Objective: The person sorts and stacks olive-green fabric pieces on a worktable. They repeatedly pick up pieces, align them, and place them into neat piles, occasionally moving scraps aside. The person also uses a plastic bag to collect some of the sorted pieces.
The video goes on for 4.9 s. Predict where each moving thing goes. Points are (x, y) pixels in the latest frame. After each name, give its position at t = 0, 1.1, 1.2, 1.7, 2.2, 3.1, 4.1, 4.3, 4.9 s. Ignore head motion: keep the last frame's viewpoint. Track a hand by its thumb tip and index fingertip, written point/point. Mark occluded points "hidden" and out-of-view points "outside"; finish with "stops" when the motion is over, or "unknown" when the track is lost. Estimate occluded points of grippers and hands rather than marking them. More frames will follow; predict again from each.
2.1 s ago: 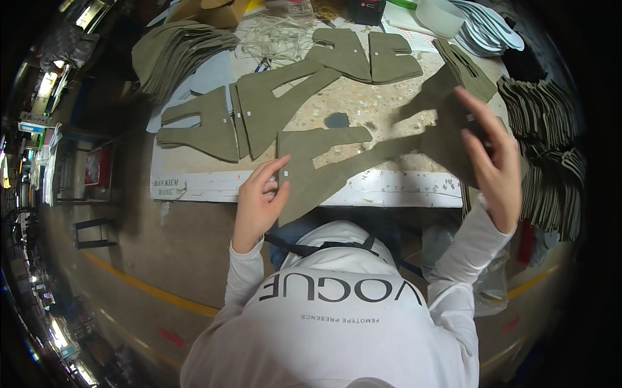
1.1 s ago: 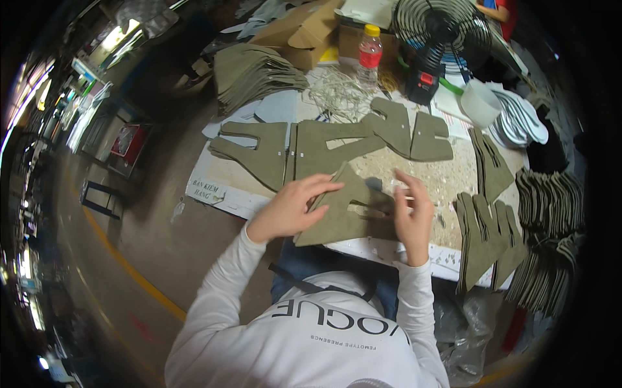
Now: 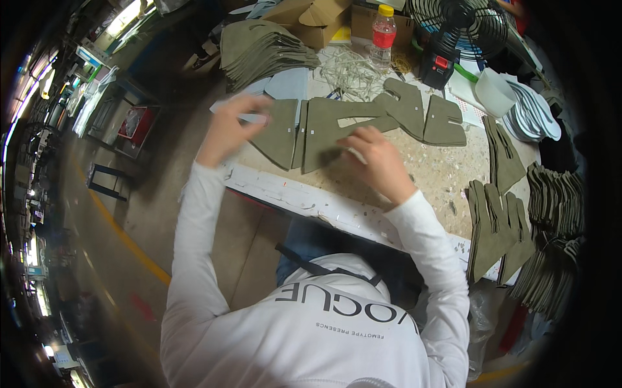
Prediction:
large forked olive fabric piece: (276, 131) (285, 111) (290, 121) (367, 183) stops
large forked olive fabric piece: (332, 126) (497, 135) (482, 145) (412, 199) (411, 197) (421, 199) stops
small notched olive fabric piece: (406, 106) (406, 106) (406, 106) (406, 106) (406, 106) (410, 105) (368, 134) (371, 141) (372, 188)
small notched olive fabric piece: (442, 122) (442, 122) (442, 122) (442, 122) (442, 122) (445, 119) (471, 164) (442, 174) (409, 197)
left hand: (264, 119)/(265, 104) (283, 100)/(286, 96) (343, 143)/(348, 139) (365, 241)/(374, 237) (378, 256)/(386, 245) (409, 134)/(412, 123) (365, 109)/(367, 101) (357, 183)/(368, 176) (358, 236)/(366, 230)
right hand: (347, 156)/(341, 141) (513, 126)/(515, 117) (478, 177)/(481, 163) (395, 247)/(394, 230) (448, 182)/(452, 166) (422, 146)/(428, 133) (489, 153)/(491, 148) (438, 210)/(442, 199) (385, 250)/(389, 237)

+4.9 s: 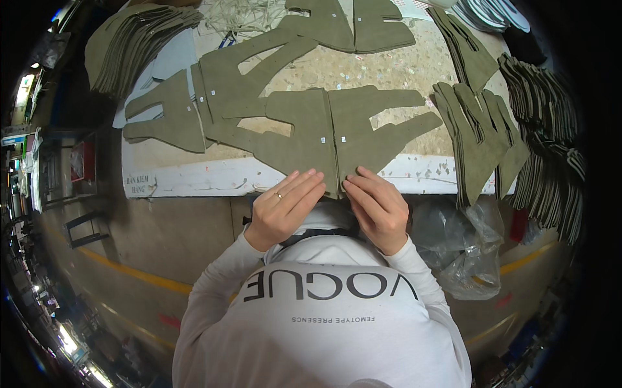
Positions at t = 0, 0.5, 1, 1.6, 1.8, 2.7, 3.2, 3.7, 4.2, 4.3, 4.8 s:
large forked olive fabric piece: (287, 141) (287, 141) (287, 141) (287, 141) (297, 161) (328, 154) (352, 151) (387, 161) (377, 150) (378, 150) (481, 142)
large forked olive fabric piece: (374, 138) (374, 138) (370, 153) (243, 150) (244, 149) (271, 163) (249, 161) (369, 178) (308, 153) stops
small notched olive fabric piece: (305, 134) (307, 137) (302, 128) (302, 128) (310, 132) (378, 139) (382, 145) (398, 161) (388, 144) (388, 144) (492, 136)
small notched olive fabric piece: (358, 130) (357, 132) (360, 137) (232, 141) (234, 139) (265, 146) (238, 148) (335, 158) (293, 144) stops
left hand: (312, 194)/(319, 184) (317, 198)/(324, 189) (347, 159)/(354, 121) (207, 160)/(209, 122) (211, 159)/(213, 122) (249, 153)/(252, 125) (222, 159)/(222, 116) (259, 184)/(291, 97) (277, 160)/(277, 118) (276, 161)/(276, 119) (271, 161)/(271, 123)
right hand: (351, 197)/(349, 183) (351, 197)/(347, 183) (370, 200)/(369, 182) (324, 148)/(335, 99) (323, 159)/(323, 109) (413, 158)/(408, 103) (399, 156)/(395, 118) (402, 148)/(402, 132) (403, 157)/(400, 126) (402, 156)/(397, 125) (510, 142)/(503, 104)

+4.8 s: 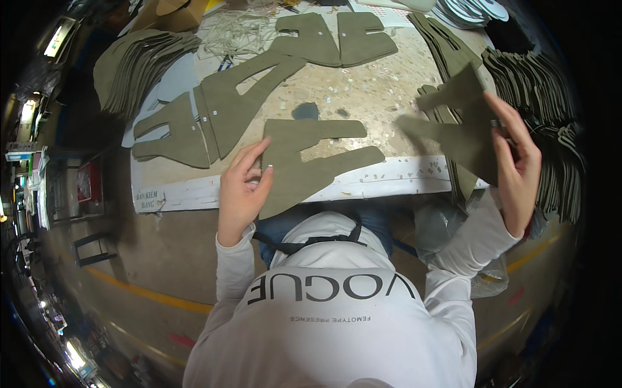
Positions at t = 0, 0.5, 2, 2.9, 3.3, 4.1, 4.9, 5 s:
large forked olive fabric piece: (461, 134) (325, 152) (147, 191) stops
large forked olive fabric piece: (299, 163) (282, 169) (148, 193) hidden hidden hidden hidden hidden
small notched olive fabric piece: (470, 126) (308, 140) (150, 198) hidden hidden hidden hidden hidden
large forked olive fabric piece: (181, 129) (181, 129) (181, 129) (173, 135) (228, 109) (301, 139) (302, 145) (302, 145)
large forked olive fabric piece: (231, 100) (231, 100) (231, 100) (243, 68) (379, 24) (354, 129) (364, 134) (364, 134)
left hand: (271, 173)/(269, 138) (271, 174)/(270, 141) (156, 207)/(138, 207) (155, 138)/(153, 129) (271, 121)/(276, 109) (331, 199)/(337, 190) (330, 65)/(328, 54) (332, 68)/(330, 54)
right hand: (493, 130)/(481, 95) (300, 180)/(292, 146) (319, 111)/(303, 104) (254, 42)/(250, 42) outside (354, 197)/(349, 184) (354, 55)/(351, 45) (351, 62)/(349, 50)

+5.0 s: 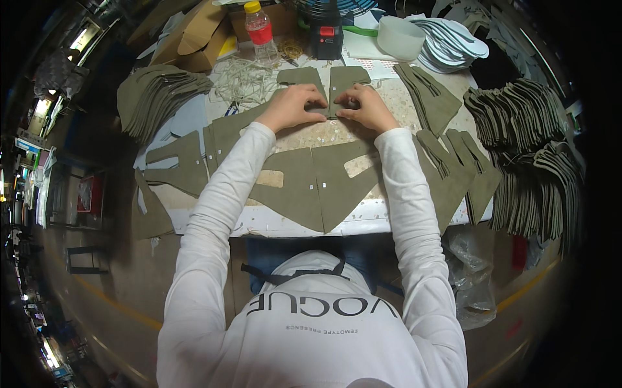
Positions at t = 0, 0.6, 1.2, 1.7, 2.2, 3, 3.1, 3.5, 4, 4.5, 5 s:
large forked olive fabric piece: (294, 185) (294, 185) (294, 185) (294, 185) (294, 185) (294, 185) (294, 185) (294, 185) (363, 188) (266, 205) (281, 203)
large forked olive fabric piece: (338, 178) (338, 178) (338, 178) (338, 178) (338, 178) (294, 183) (250, 186) (244, 188) (245, 208) (239, 219) (241, 225)
small notched olive fabric piece: (305, 85) (292, 98) (257, 116) (296, 181) (298, 183) (298, 178) (298, 178) (298, 178) (397, 172) (301, 185) (312, 191)
small notched olive fabric piece: (348, 83) (350, 91) (364, 92) (334, 174) (336, 177) (290, 168) (242, 178) (237, 181) (239, 201) (233, 200) (235, 208)
left hand: (323, 119)/(322, 106) (297, 70)/(296, 66) (253, 110)/(256, 99) (307, 224)/(313, 213) (315, 233)/(320, 222) (272, 196)/(288, 163) (232, 194)/(244, 163) (227, 196)/(228, 173) (231, 214)/(227, 192) (226, 214)/(223, 205) (234, 216)/(233, 198)
right hand: (340, 113)/(340, 102) (354, 84)/(354, 80) (390, 86)/(387, 80) (344, 224)/(340, 213) (337, 235)/(335, 222) (385, 193)/(379, 181) (367, 182)/(364, 163) (315, 189)/(323, 149) (428, 191)/(414, 147) (331, 195)/(319, 162) (338, 195)/(325, 169)

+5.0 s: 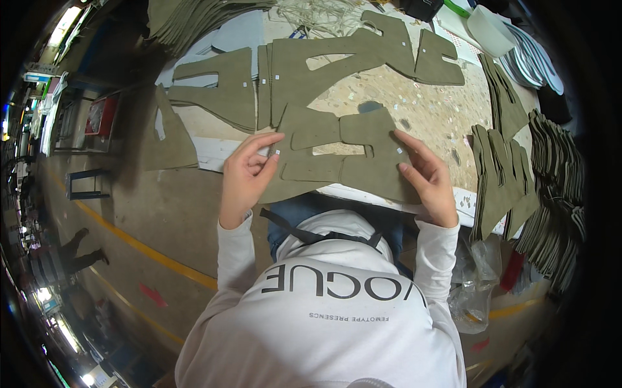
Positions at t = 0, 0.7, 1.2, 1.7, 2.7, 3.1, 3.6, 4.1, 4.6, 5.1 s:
large forked olive fabric piece: (355, 160) (399, 150) (348, 152) (227, 95) (165, 143) stops
large forked olive fabric piece: (296, 175) (342, 162) (335, 158) (212, 106) hidden hidden hidden hidden hidden hidden
small notched olive fabric piece: (381, 152) (389, 140) (337, 142) (215, 94) hidden hidden hidden hidden hidden hidden
small notched olive fabric piece: (290, 150) (329, 149) (321, 142) hidden hidden hidden hidden hidden hidden hidden
large forked olive fabric piece: (230, 86) (230, 86) (230, 86) (230, 86) (230, 86) (230, 86) (212, 90) (247, 75) (359, 137) (366, 142)
large forked olive fabric piece: (299, 74) (299, 74) (299, 74) (299, 74) (299, 74) (302, 67) (363, 35) (518, 70) (426, 148) (420, 152)
left hand: (278, 158)/(282, 136) (312, 168)/(313, 145) (304, 162)/(297, 124) (212, 127)/(190, 86) (238, 132)/(223, 116) (239, 119)/(236, 113) (213, 82)/(209, 83) (278, 42)/(275, 43) (373, 202)/(376, 195) (382, 204)/(386, 197)
right hand: (405, 165)/(399, 133) (401, 164)/(392, 127) (319, 182)/(312, 148) (407, 135)/(402, 120) (294, 123)/(287, 105) (292, 116)/(286, 104) (398, 3)/(390, 1) (542, 75)/(540, 67) (409, 200)/(411, 184) (400, 210)/(401, 192)

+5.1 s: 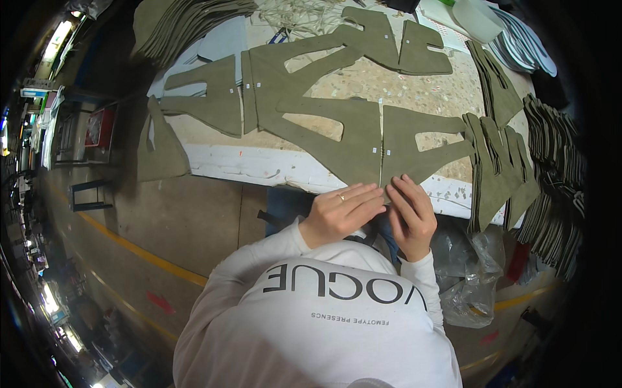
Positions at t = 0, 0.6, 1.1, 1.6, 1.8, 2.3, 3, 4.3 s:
large forked olive fabric piece: (352, 138) (339, 151) (341, 152) (340, 151) (349, 142) stops
left hand: (373, 200)/(375, 193) (295, 157)/(298, 154) (305, 143)/(304, 136) (303, 141)/(299, 138) (299, 140)/(297, 141) (372, 50)/(372, 44) (415, 22)/(414, 22) (275, 141)/(270, 143)
right hand: (393, 205)/(391, 187) (303, 130)/(304, 127) (310, 129)/(312, 130) (317, 116)/(314, 111) (406, 21)/(400, 15) (426, 24)/(422, 18) (419, 22)/(423, 20) (339, 81)/(336, 73)

